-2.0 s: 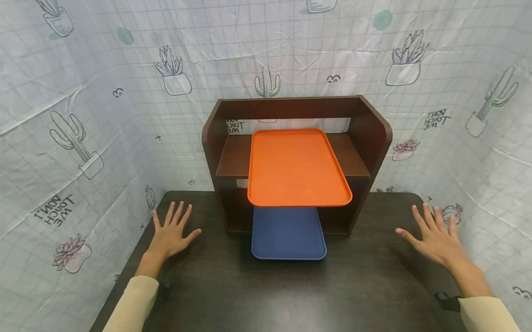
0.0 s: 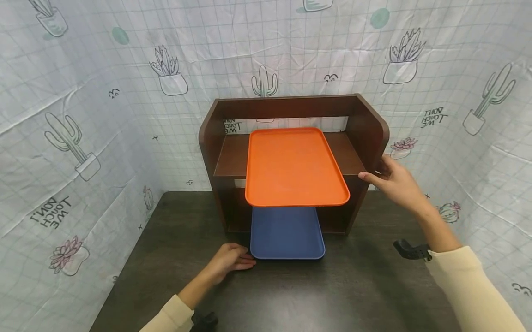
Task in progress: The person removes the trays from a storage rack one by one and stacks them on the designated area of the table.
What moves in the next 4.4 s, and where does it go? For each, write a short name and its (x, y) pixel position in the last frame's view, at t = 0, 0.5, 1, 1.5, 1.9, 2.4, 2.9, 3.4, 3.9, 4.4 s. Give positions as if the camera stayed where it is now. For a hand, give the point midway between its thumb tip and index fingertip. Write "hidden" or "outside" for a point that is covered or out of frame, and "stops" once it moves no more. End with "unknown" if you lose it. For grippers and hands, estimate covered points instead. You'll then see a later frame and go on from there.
blue plastic tray: (286, 227) (286, 227) (276, 223) (269, 222) (271, 224) (275, 229) (281, 235) (284, 242) (287, 248) (288, 256)
left hand: (257, 251) (266, 251) (262, 237) (252, 232) (249, 229) (246, 228) (243, 231) (240, 231) (240, 233) (242, 238)

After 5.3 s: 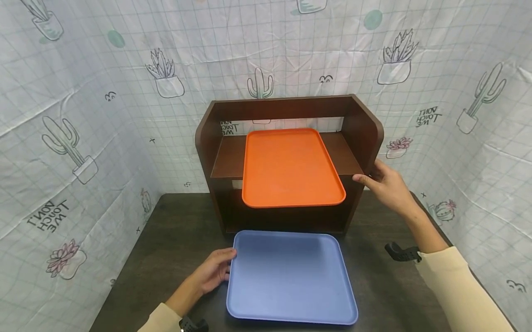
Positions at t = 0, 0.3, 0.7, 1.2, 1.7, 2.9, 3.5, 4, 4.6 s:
left hand: (247, 253) (249, 256) (254, 256) (249, 258) (248, 258) (250, 237) (268, 212) (275, 199) (283, 194)

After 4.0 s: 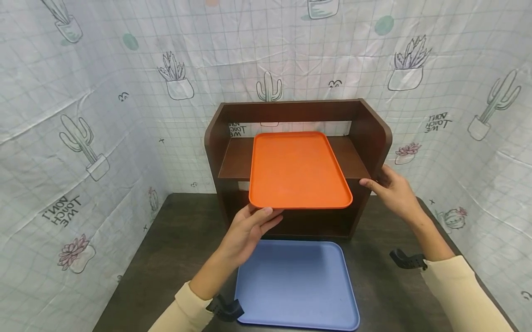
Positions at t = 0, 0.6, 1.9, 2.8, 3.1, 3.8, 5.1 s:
orange plastic tray: (296, 170) (296, 169) (286, 171) (281, 171) (283, 173) (286, 177) (289, 186)
left hand: (282, 201) (289, 197) (279, 194) (270, 194) (267, 196) (258, 199) (235, 197)

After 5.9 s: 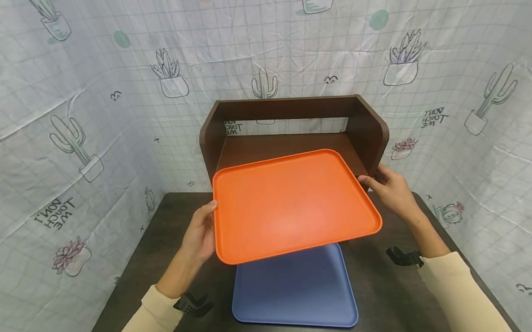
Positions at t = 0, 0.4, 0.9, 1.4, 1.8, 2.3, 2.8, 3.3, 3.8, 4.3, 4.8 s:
orange plastic tray: (291, 203) (291, 216) (294, 232) (296, 248) (294, 254) (294, 261) (292, 266) (290, 270) (293, 277) stops
left hand: (229, 203) (228, 211) (231, 224) (239, 234) (241, 239) (245, 245) (245, 249) (247, 253) (251, 258) stops

